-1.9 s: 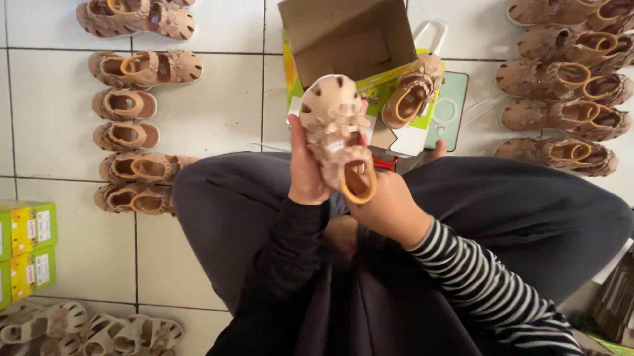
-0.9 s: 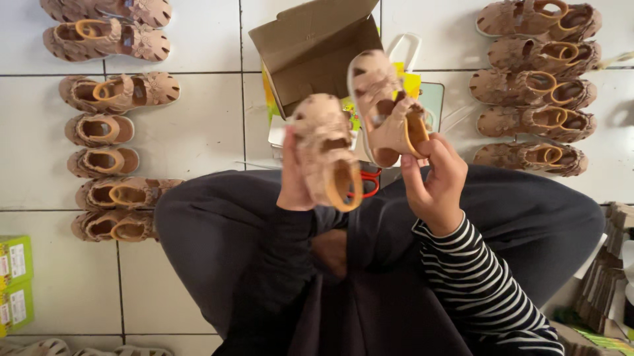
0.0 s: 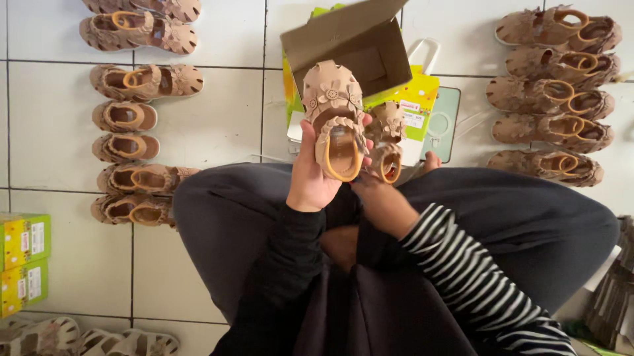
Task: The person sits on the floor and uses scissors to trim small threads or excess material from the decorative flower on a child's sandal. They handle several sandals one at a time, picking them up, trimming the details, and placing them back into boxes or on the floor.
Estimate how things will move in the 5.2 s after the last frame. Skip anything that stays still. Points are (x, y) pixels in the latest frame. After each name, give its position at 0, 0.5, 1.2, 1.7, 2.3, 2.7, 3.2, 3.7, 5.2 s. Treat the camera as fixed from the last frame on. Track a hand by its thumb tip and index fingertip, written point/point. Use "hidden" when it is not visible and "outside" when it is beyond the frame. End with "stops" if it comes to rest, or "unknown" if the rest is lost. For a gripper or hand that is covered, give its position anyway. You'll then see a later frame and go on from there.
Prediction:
tan child's sandal with flowers: (334, 119) (337, 124) (286, 137) (294, 140) (289, 142) (288, 140) (286, 142) (265, 161) (292, 143)
red-handled scissors: (363, 188) (352, 198) (371, 210) (377, 209) (373, 210) (375, 209) (376, 208) (379, 212) (404, 227)
left hand: (301, 122)/(352, 110) (324, 137)/(334, 106) (314, 147)/(312, 127) (323, 151)/(313, 121) (320, 149)/(311, 121) (320, 149)/(309, 121) (321, 151)/(303, 123) (311, 154)/(268, 131) (297, 166)/(313, 120)
right hand: (364, 196)/(355, 181) (363, 191)/(359, 171) (449, 221)/(365, 218) (457, 215)/(376, 230) (457, 223)/(373, 231) (460, 215)/(377, 231) (454, 218)/(373, 228) (463, 224)/(377, 234) (496, 210)/(399, 248)

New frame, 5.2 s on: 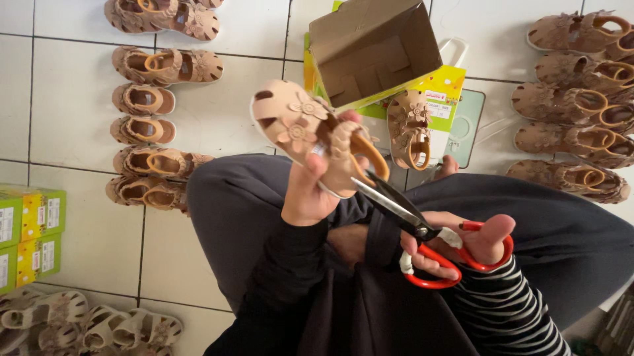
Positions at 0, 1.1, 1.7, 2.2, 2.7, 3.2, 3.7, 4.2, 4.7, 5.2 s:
tan child's sandal with flowers: (317, 137) (320, 144) (319, 144) (315, 143) (320, 145) (318, 139) (317, 139) (323, 128) (386, 120) (438, 67)
red-handled scissors: (423, 231) (428, 231) (426, 232) (426, 232) (422, 231) (423, 225) (473, 196) (482, 116) (487, 106) (487, 106)
yellow-green cardboard shoebox: (375, 54) (375, 54) (375, 54) (375, 54) (375, 54) (375, 54) (375, 54) (375, 54) (375, 54) (361, 54)
left hand: (316, 161)/(334, 115) (326, 170)/(340, 118) (325, 172)/(335, 111) (318, 165)/(331, 114) (325, 166)/(339, 113) (322, 155)/(334, 112) (317, 157)/(335, 115) (297, 131)/(340, 104) (361, 143)/(356, 97) (347, 96)/(323, 40)
right hand: (518, 222)/(411, 251) (521, 225)/(415, 251) (505, 210)/(411, 251) (523, 220)/(413, 251) (510, 209)/(410, 250) (519, 215)/(412, 245) (499, 198)/(448, 195) (471, 121)/(490, 110) (406, 159)/(413, 130) (476, 86)/(432, 71)

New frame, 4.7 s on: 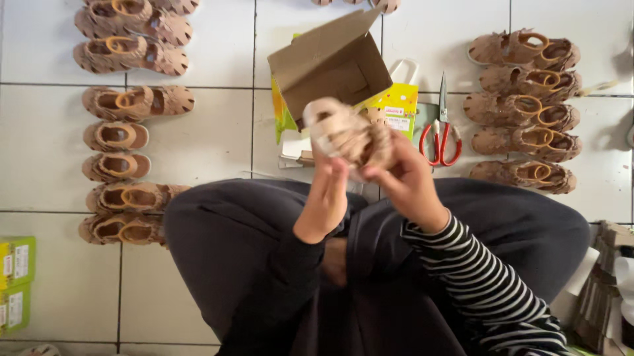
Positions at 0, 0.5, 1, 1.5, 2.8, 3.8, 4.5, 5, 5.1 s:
tan child's sandal with flowers: (370, 144) (370, 144) (370, 144) (373, 156) (374, 126) (297, 182) (340, 118) (331, 123) (329, 122)
tan child's sandal with flowers: (347, 136) (389, 88) (325, 90) (335, 97) stops
yellow-green cardboard shoebox: (332, 71) (322, 78) (330, 79) (333, 82) (340, 96) (340, 96) (337, 102) stops
left hand: (328, 159)/(320, 118) (314, 118)/(287, 69) (309, 125)/(294, 63) (307, 121)/(292, 65) (290, 118)/(282, 94) (272, 216)/(277, 195) (311, 151)/(309, 83) (308, 137)/(304, 87) (304, 134)/(302, 85)
right hand: (371, 170)/(375, 143) (424, 100)/(386, 90) (350, 92)/(346, 84) (385, 154)/(392, 144) (385, 165)/(369, 123) (322, 198)/(298, 164) (365, 135)/(343, 110) (359, 131)/(334, 113) (353, 133)/(334, 117)

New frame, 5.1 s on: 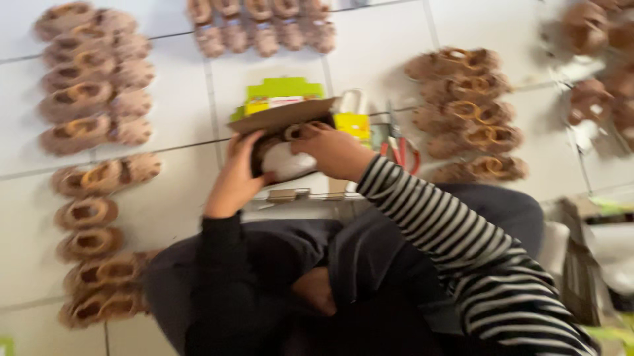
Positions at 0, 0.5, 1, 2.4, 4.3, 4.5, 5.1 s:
yellow-green cardboard shoebox: (289, 144) (288, 143) (286, 144) (251, 139) outside outside outside
yellow-green cardboard shoebox: hidden hidden hidden (334, 145) (319, 121) (316, 122) (301, 133)
left hand: (271, 174)/(260, 131) (262, 176)/(254, 164) (260, 173)/(221, 135) (265, 173)/(225, 154) outside (18, 271)/outside (278, 163)/(249, 148)
right hand: (316, 164)/(295, 153) (319, 156)/(323, 143) (322, 161)/(326, 116) (343, 154)/(340, 123) (352, 150)/(348, 144) (350, 152)/(349, 125) (361, 153)/(368, 144)

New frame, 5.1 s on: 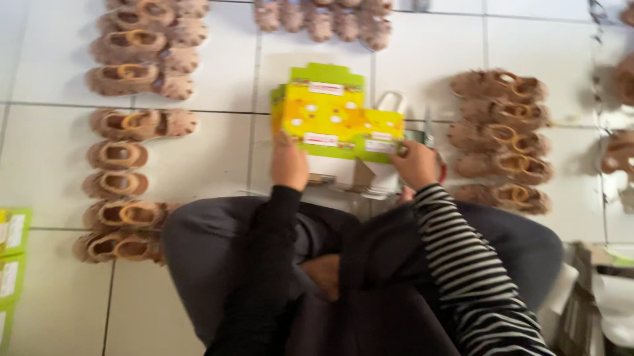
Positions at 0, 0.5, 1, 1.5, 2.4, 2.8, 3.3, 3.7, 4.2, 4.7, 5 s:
yellow-green cardboard shoebox: (335, 124) (324, 125) (335, 119) (342, 79) (347, 129) (357, 132) (357, 125) (353, 136) (367, 130) (370, 109) (364, 114)
left hand: (306, 147)/(282, 127) (300, 170)/(269, 135) (336, 190)/(287, 127) (337, 174)/(318, 136) (327, 156)/(282, 105) (313, 128)/(299, 101) (321, 135)/(301, 104) (328, 128)/(301, 100) (325, 130)/(309, 119) (354, 148)/(326, 94) (290, 160)/(269, 123)
right hand: (389, 156)/(396, 148) (381, 154)/(391, 129) (387, 184)/(418, 122) (369, 130)/(359, 78) (328, 101)/(331, 94) (405, 115)/(403, 101) (364, 132)/(386, 94) (373, 125)/(374, 111) (395, 121)/(396, 97) (380, 137)/(366, 135) (339, 133)/(342, 129)

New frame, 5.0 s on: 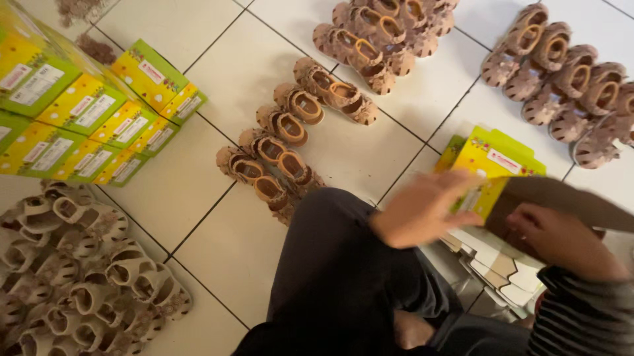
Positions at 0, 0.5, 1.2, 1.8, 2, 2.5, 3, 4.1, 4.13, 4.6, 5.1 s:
yellow-green cardboard shoebox: (540, 218) (519, 220) stops
tan child's sandal with flowers: (353, 102) (353, 102) (353, 102) (353, 102) (353, 102) (356, 106) (358, 144) (352, 167) (352, 167) (352, 167) (392, 226)
tan child's sandal with flowers: (282, 124) (282, 124) (282, 124) (282, 124) (282, 124) (282, 124) (282, 124) (339, 97) (345, 98) (387, 136) (381, 167)
left hand: (469, 220)/(474, 177) (213, 151)/(213, 144) (179, 197)/(180, 188) (194, 180)/(197, 173) (194, 176)/(198, 170) (196, 172)/(201, 166) (199, 169)/(203, 164) (210, 154)/(216, 149) (213, 152)/(219, 147) (346, 127)/(334, 113) (383, 151)/(381, 134)
right hand: (510, 220)/(511, 217) (348, 162)/(345, 153) (313, 152)/(300, 136) (327, 147)/(320, 128) (331, 148)/(327, 138) (351, 137)/(347, 120) (361, 131)/(362, 120) (368, 131)/(367, 124) (370, 134)/(370, 128) (379, 160)/(387, 157) (454, 272)/(468, 276)

